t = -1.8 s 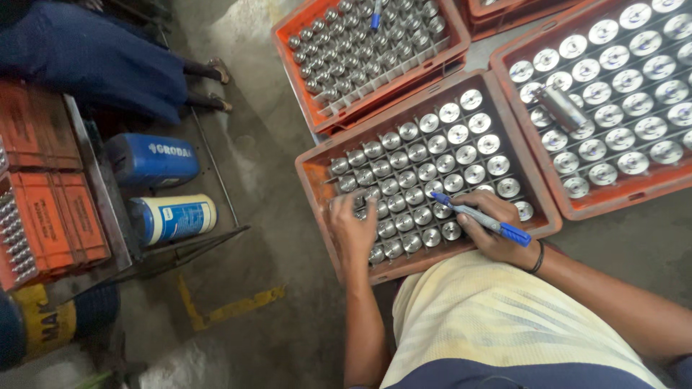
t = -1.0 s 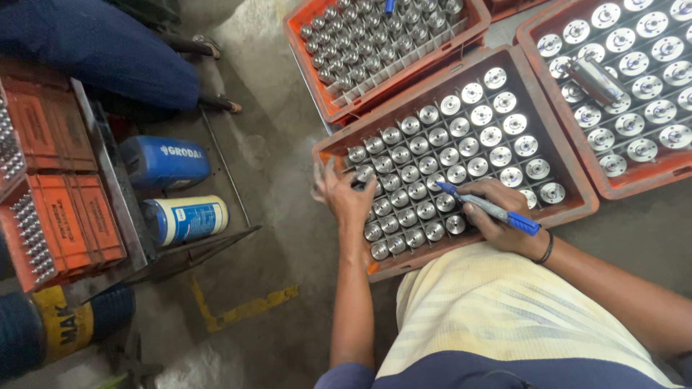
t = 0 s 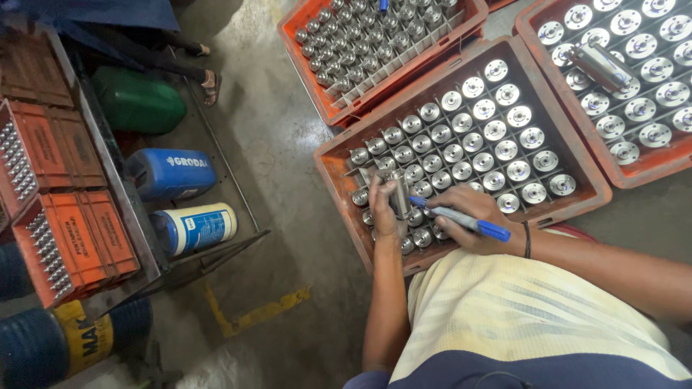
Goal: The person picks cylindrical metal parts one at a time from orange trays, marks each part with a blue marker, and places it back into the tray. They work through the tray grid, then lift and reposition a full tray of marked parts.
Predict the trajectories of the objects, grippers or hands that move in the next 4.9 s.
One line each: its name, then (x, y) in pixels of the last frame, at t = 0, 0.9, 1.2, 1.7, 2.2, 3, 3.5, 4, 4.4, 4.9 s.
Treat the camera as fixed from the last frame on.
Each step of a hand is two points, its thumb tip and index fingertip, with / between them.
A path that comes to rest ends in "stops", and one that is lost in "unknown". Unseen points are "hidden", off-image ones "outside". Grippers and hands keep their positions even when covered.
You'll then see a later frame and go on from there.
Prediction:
blue marker: (460, 218) (469, 209) (451, 229) (463, 218) (466, 211) (459, 225) (466, 217) (469, 213) (453, 221) (454, 235)
steel cylinder: (386, 165) (377, 169) (390, 181) (403, 190) (371, 179) hidden hidden hidden hidden hidden
steel cylinder: hidden hidden hidden hidden hidden hidden hidden (369, 197) (399, 194) (397, 202)
left hand: (391, 183)/(393, 173) (386, 171)/(370, 162) (371, 167)/(386, 158) (400, 173)/(400, 165) (388, 176)/(375, 168) (384, 172)/(398, 165) (398, 187)/(381, 174) (381, 201)/(363, 187) (376, 180)/(395, 173) (385, 190)/(389, 172)
right hand: (436, 226)/(428, 213) (448, 211)/(441, 197) (435, 224)/(427, 212) (439, 223)/(433, 211) (445, 213)/(438, 198) (437, 228)/(430, 215) (444, 220)/(436, 205) (448, 215)/(441, 199) (431, 231)/(424, 218) (436, 235)/(427, 222)

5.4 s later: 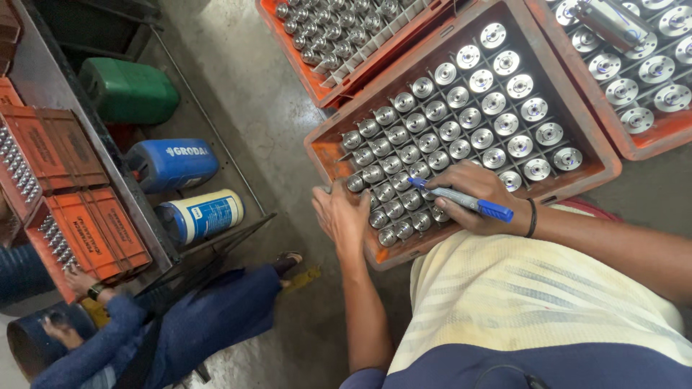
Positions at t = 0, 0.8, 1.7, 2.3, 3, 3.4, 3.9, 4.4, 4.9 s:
blue marker: (462, 199) (447, 218) (462, 202) (481, 179) (564, 153) (624, 142) (637, 122) (646, 124) (674, 114)
steel cylinder: hidden (384, 189) (347, 189) (368, 182) (362, 193) (358, 195) (364, 195) (363, 199) hidden
left hand: (370, 194)/(348, 179) (353, 175)/(384, 160) (341, 182)/(333, 173) (375, 181)/(363, 171) (369, 185)/(360, 183) (361, 184)/(356, 184) (369, 183)/(360, 185) (369, 188)/(361, 185) (483, 138)/(470, 133)
right hand: (440, 202)/(432, 188) (428, 222)/(417, 211) (439, 205)/(432, 191) (456, 179)/(447, 167) (537, 155)/(528, 141) (590, 143)/(584, 130) (607, 118)/(605, 106) (622, 115)/(625, 101) (635, 111)/(623, 99)

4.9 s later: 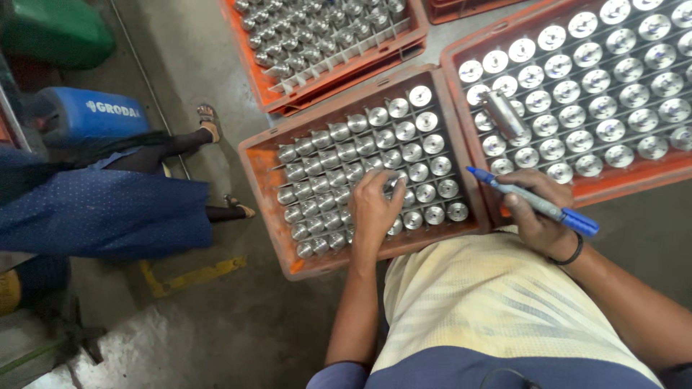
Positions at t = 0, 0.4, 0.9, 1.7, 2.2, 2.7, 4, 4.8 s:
blue marker: (532, 200) (531, 200) (494, 216) (507, 206) (494, 209) (492, 224) (479, 227) (502, 202)
steel cylinder: (394, 182) (401, 178) (413, 184) hidden hidden hidden hidden hidden
steel cylinder: (440, 166) (440, 166) (440, 166) (440, 166) (423, 170) (426, 183) hidden (445, 168)
steel cylinder: (434, 144) (434, 144) (434, 144) (434, 144) (434, 144) (434, 144) (418, 181) (412, 151)
left hand: (403, 181)/(394, 174) (413, 181)/(399, 164) (399, 167)/(413, 160) (437, 177)/(416, 160) (406, 155)/(425, 151) (422, 167)/(419, 154) (408, 162)/(412, 151) (417, 154)/(400, 136)
right hand: (509, 191)/(504, 178) (498, 198)/(495, 185) (466, 222)/(460, 208) (485, 201)/(482, 187) (471, 214)/(467, 201) (471, 221)/(466, 210) (462, 220)/(457, 203) (477, 200)/(473, 184)

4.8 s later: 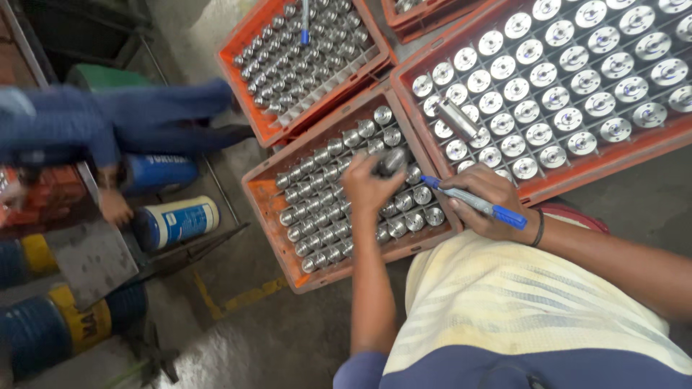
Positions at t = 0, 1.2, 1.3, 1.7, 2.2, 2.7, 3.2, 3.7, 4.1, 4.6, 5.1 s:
blue marker: (474, 201) (468, 204) (467, 202) (452, 223) (455, 219) (459, 205) (466, 198) (452, 216) (454, 203) (460, 201) (464, 197)
steel cylinder: hidden (376, 147) (375, 148) (367, 169) (400, 184) (376, 147) hidden hidden hidden hidden hidden
steel cylinder: (393, 136) (393, 136) (393, 136) (393, 136) (393, 136) (393, 136) (352, 137) (371, 162) (394, 179) (383, 146) (393, 134)
steel cylinder: (367, 129) (367, 129) (367, 129) (367, 129) (367, 129) (367, 129) (367, 129) (367, 129) (367, 129) (367, 129) (340, 144)
left hand: (400, 164)/(382, 150) (400, 165)/(382, 151) (392, 159)/(371, 148) (353, 160)/(364, 150) (396, 165)/(395, 150) (388, 154)/(374, 139) (370, 129)/(359, 126) (357, 146)/(370, 135) (384, 157)/(396, 147) (394, 148)/(378, 131) (347, 144)/(335, 129)
right hand: (450, 202)/(443, 187) (446, 203)/(439, 190) (446, 203)/(439, 189) (435, 216)/(427, 203) (435, 215)/(429, 204) (439, 207)/(431, 192) (446, 196)/(439, 184) (435, 210)/(427, 198) (433, 211)/(426, 199) (439, 201)/(433, 187) (439, 202)/(432, 187)

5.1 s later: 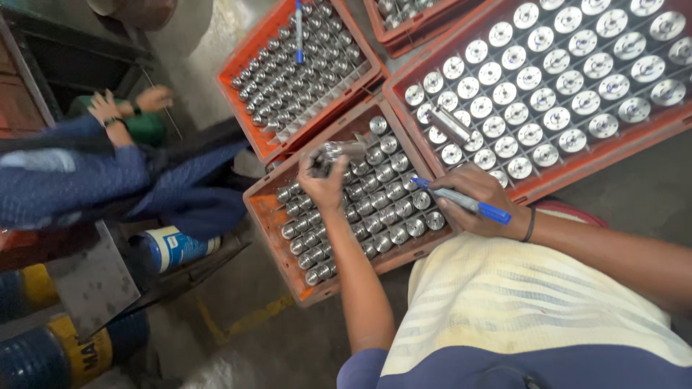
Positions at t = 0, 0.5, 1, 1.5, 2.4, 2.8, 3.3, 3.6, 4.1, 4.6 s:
blue marker: (462, 199) (454, 207) (453, 205) (456, 200) (450, 220) (453, 210) (463, 196) (483, 189) (476, 200) (450, 233)
steel cylinder: (337, 155) (393, 183) (359, 150) (364, 137) stops
steel cylinder: (377, 125) (377, 125) (377, 125) (377, 125) (395, 166) (396, 173) (369, 149) (378, 124) stops
left hand: (344, 155)/(332, 141) (377, 167)/(393, 157) (369, 150)/(352, 140) (376, 137)/(357, 129) (375, 153)/(403, 146) (388, 153)/(393, 145) (382, 146)/(370, 132) (378, 190)/(371, 182) (412, 214)/(391, 206) (382, 190)/(387, 178)
right hand: (438, 205)/(430, 191) (432, 217)/(423, 204) (432, 208)/(424, 193) (435, 204)/(428, 190) (433, 212)/(424, 200) (434, 209)/(428, 197) (443, 197)/(436, 182) (461, 189)/(455, 176) (456, 201)/(449, 187) (433, 231)/(425, 219)

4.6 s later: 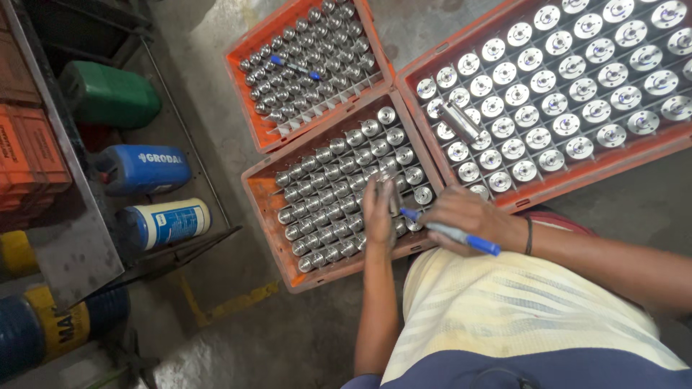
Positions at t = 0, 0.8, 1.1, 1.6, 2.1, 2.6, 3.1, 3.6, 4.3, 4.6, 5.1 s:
blue marker: (450, 231) (486, 202) (490, 204) (469, 229) (473, 229) (480, 217) (459, 223) (461, 228) (484, 205) (464, 237) (469, 226)
steel cylinder: (389, 192) (398, 204) hidden hidden hidden hidden hidden hidden hidden hidden hidden
steel cylinder: (423, 196) (423, 196) (423, 196) (407, 191) (411, 201) (423, 196) stops
steel cylinder: hidden hidden hidden hidden hidden (411, 222) (398, 190) (399, 198) hidden hidden hidden
steel cylinder: (434, 217) (434, 217) (434, 217) (434, 217) (434, 217) (434, 217) hidden hidden (425, 218) (400, 196) (401, 206)
left hand: (383, 183)/(389, 172) (408, 210)/(392, 194) (429, 209)/(409, 191) (386, 175)/(410, 169) (404, 183)/(407, 171) (421, 226)/(403, 217) (380, 178)/(396, 168) (393, 184)/(398, 174) (433, 226)/(416, 212) (387, 181)/(402, 172) (395, 185)/(399, 171)
right hand: (433, 228)/(426, 216) (460, 202)/(454, 190) (467, 200)/(463, 186) (449, 228)/(444, 216) (448, 234)/(444, 223) (459, 215)/(454, 202) (438, 228)/(433, 218) (440, 231)/(432, 219) (464, 202)/(459, 188) (447, 229)/(440, 218) (447, 231)/(441, 221)

